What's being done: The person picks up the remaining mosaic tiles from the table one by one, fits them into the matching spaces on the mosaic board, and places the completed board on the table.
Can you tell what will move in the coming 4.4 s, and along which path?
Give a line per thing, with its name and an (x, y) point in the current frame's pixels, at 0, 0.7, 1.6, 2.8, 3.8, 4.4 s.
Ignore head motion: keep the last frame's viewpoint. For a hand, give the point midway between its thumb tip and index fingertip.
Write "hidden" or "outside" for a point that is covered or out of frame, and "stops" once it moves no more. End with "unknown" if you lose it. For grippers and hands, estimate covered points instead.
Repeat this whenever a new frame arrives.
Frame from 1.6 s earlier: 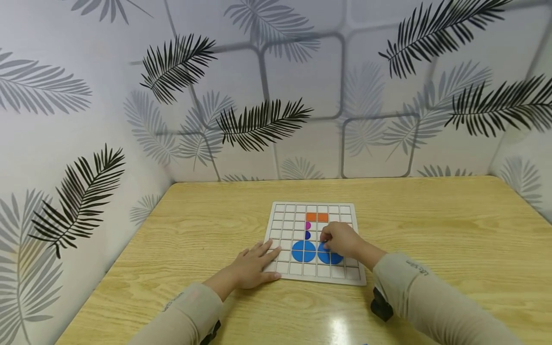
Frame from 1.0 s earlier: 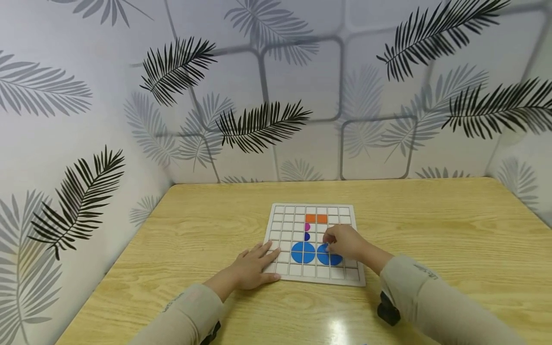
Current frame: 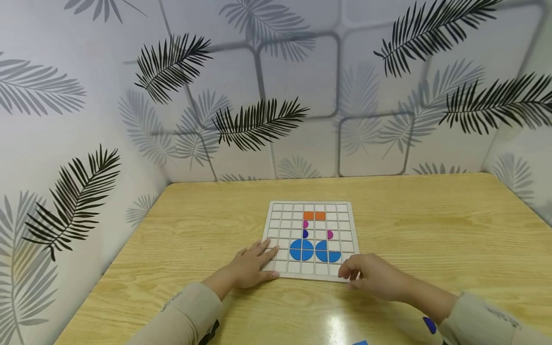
blue quarter-circle tile: (361, 343) (361, 343) hidden (356, 325) (346, 282) (342, 261)
right hand: (337, 272) (353, 316) (352, 332) (354, 314) (341, 270) (340, 252)

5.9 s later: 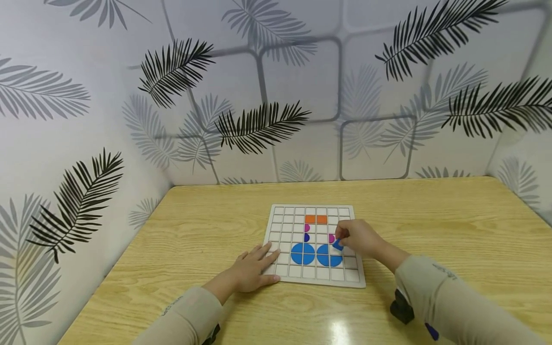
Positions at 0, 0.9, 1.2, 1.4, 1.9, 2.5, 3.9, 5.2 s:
right hand: (335, 236) (329, 237) (329, 239) (328, 240) (328, 241) (335, 241) (385, 281) (418, 317)

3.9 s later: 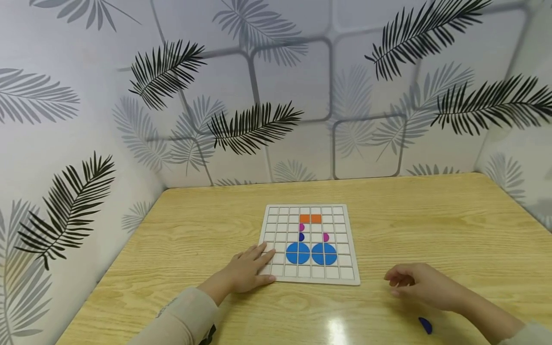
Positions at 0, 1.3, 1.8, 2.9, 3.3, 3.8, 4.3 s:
dark blue semicircle tile: (425, 325) (425, 324) (426, 322) (397, 296) (378, 269) (353, 251) (339, 234)
right hand: (378, 277) (410, 311) (411, 313) (384, 282) (369, 259) (348, 240) (336, 225)

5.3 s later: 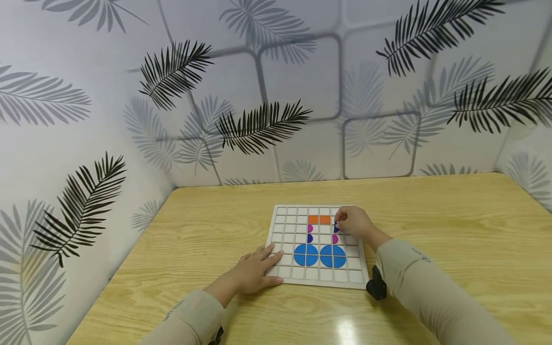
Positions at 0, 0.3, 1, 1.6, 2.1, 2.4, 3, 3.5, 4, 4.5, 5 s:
right hand: (334, 220) (333, 220) (331, 222) (331, 222) (334, 224) (340, 231) (358, 255) (380, 280) (393, 320) outside outside

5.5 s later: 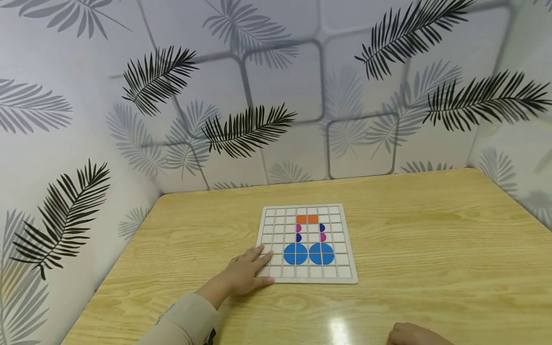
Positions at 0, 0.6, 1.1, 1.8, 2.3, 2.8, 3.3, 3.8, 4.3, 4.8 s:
orange square tile: hidden hidden (386, 339) (366, 300) (348, 268) (337, 243) (331, 225) (327, 217) stops
right hand: (379, 344) (379, 344) (377, 331) (358, 288) (343, 258) (335, 234) (329, 218) (327, 212) (322, 210) (322, 213)

